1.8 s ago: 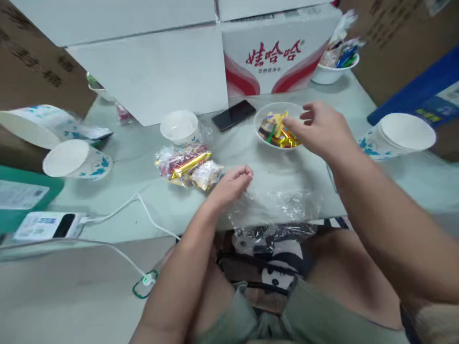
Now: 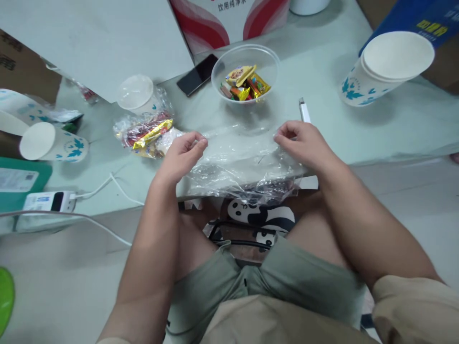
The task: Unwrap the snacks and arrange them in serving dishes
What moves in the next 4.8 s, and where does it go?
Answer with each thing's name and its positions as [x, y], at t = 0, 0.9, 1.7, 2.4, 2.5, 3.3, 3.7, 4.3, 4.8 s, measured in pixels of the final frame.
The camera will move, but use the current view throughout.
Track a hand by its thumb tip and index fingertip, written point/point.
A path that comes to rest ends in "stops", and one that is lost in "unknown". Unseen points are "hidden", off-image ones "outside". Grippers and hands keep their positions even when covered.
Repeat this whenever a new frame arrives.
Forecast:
clear plastic wrap sheet: [244, 167] [250, 152] [249, 155] [235, 168] [233, 169] [237, 183] [229, 176] [241, 155] [238, 148]
left hand: [209, 142]/[204, 150] [195, 117]/[190, 125] [213, 155]/[200, 141] [201, 200]/[204, 204] [203, 203]/[206, 208] [218, 152]/[220, 155] [205, 125]/[208, 125] [203, 176]/[204, 181] [200, 151]/[200, 158]
right hand: [274, 136]/[279, 142] [294, 106]/[296, 109] [296, 107]/[296, 111] unknown

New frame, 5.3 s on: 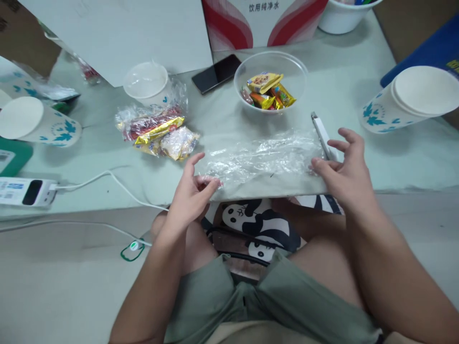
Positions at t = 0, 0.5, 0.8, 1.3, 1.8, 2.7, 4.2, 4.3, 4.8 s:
clear plastic wrap sheet: [260, 162] [259, 172] [264, 174] [260, 176] [314, 227] [255, 176] [212, 151] [205, 147] [44, 4]
left hand: [221, 180]/[204, 155] [214, 183]/[210, 169] [213, 195]/[211, 184] [241, 174]/[241, 165] [260, 229]/[273, 170] [244, 172]/[226, 147] [213, 160]/[214, 146] [208, 155]/[212, 148] [76, 55]/[59, 37]
right hand: [311, 158]/[334, 131] [316, 158]/[311, 145] [325, 154]/[319, 145] [265, 195]/[257, 192] [302, 171]/[306, 174] [267, 174]/[276, 152] [213, 152]/[222, 151] [207, 151]/[214, 149] [209, 143]/[209, 141]

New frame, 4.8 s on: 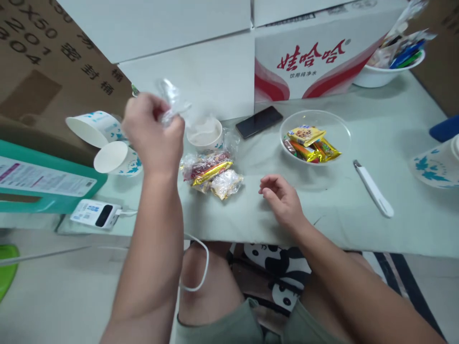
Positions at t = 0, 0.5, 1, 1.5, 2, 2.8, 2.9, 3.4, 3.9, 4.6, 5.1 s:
clear plastic wrap around yellow snacks: [226, 183] [226, 183] [226, 183] [226, 183] [226, 183] [233, 181] [233, 181] [291, 199] [279, 202] [287, 206] [294, 205]
yellow snack packet with dark stripe: hidden hidden hidden hidden hidden hidden hidden [292, 197] [276, 202] [282, 206] [287, 202]
white utility knife: [374, 189] [374, 189] [374, 189] [374, 189] [374, 189] [374, 189] [374, 189] [374, 189] [374, 189] [409, 194] [374, 221]
left hand: [177, 125]/[173, 118] [197, 138]/[203, 134] [207, 138]/[203, 138] [206, 143]/[204, 142] unknown
right hand: [262, 189]/[260, 185] [261, 190]/[258, 187] [260, 192]/[256, 193] [260, 193]/[256, 197] [260, 194]/[257, 196] [278, 193]/[274, 195] [281, 194]/[277, 196] [296, 205]/[306, 183] [284, 220]/[286, 198] [415, 212]/[425, 208] [383, 228]/[378, 217]

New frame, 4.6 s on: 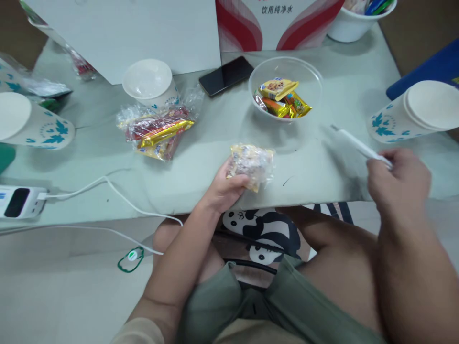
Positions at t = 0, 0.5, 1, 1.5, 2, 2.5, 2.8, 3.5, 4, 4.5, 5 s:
clear plastic wrap around yellow snacks: [252, 165] [260, 164] [261, 164] [258, 159] [251, 161] [259, 175] [248, 168] [245, 164] [256, 163] [257, 165] [263, 171]
yellow snack packet with dark stripe: [248, 167] [253, 164] [256, 164] [253, 160] [248, 162] [258, 175] [257, 171] [251, 166] [257, 163] [258, 163] [264, 167]
white utility knife: [362, 148] [333, 169] [325, 172] [318, 164] [313, 158] [305, 160] stops
left hand: [249, 172]/[250, 153] [263, 178]/[247, 148] [269, 180]/[248, 149] [263, 173]/[240, 151] [249, 174]/[237, 147] [246, 163]/[242, 168] [232, 153]/[226, 160] [219, 147]/[211, 159] [231, 165]/[223, 152] [226, 160]/[224, 161] [241, 179]/[242, 173]
right hand: [365, 164]/[373, 160] [340, 176]/[337, 166] [334, 174]/[327, 168] unknown

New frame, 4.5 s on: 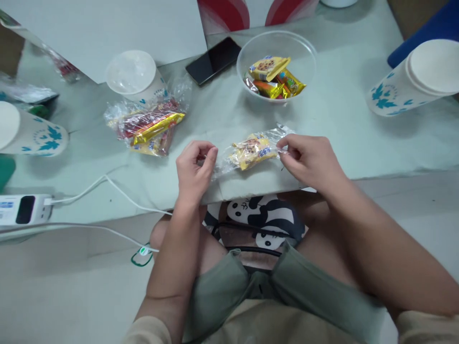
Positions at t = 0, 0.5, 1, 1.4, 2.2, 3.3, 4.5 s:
yellow snack packet with dark stripe: [253, 150] [260, 154] [249, 154] [251, 153] [268, 143] [267, 151] [269, 133]
yellow snack packet with dark stripe: hidden hidden hidden hidden [252, 143] [250, 139] [264, 139]
left hand: [220, 150]/[218, 151] [237, 168]/[238, 161] [228, 168]/[231, 162] [230, 176]/[231, 178] [211, 159]/[211, 175] [199, 152]/[191, 143] [220, 167]/[220, 155]
right hand: [283, 156]/[275, 155] [284, 172]/[271, 173] [264, 183]/[252, 165] [265, 161]/[262, 133] [273, 151]/[287, 115] [284, 125]/[281, 106] [280, 145]/[271, 136]

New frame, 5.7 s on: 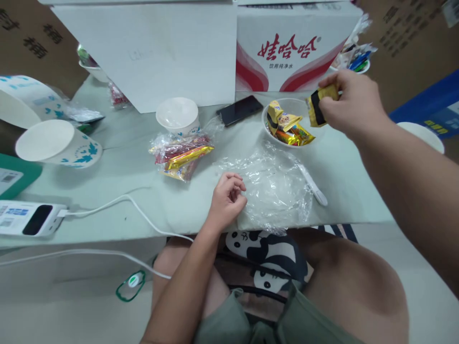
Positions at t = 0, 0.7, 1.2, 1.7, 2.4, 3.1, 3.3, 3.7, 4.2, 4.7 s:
clear plastic wrap around yellow snacks: [271, 189] [267, 190] [258, 190] [263, 187] [260, 195] [262, 225] [258, 224] [260, 202] [256, 206] [265, 192]
yellow snack packet with dark stripe: [321, 105] [307, 110] stops
left hand: [239, 198]/[243, 194] [237, 196]/[239, 192] [216, 189]/[212, 186] [227, 196]/[225, 192] [210, 179]/[208, 174] [255, 193]/[253, 192] [247, 186]/[245, 191] [222, 183]/[219, 170] [216, 167]/[215, 176] [242, 233]/[242, 208]
right hand: [322, 101]/[316, 88] [298, 217]/[300, 211] [315, 203]/[305, 204] [316, 202]/[315, 181] [299, 222]/[302, 229] [275, 267]/[270, 269] [281, 261]/[278, 267] [302, 228]/[302, 235] [296, 213]/[298, 220] [306, 195]/[307, 203]

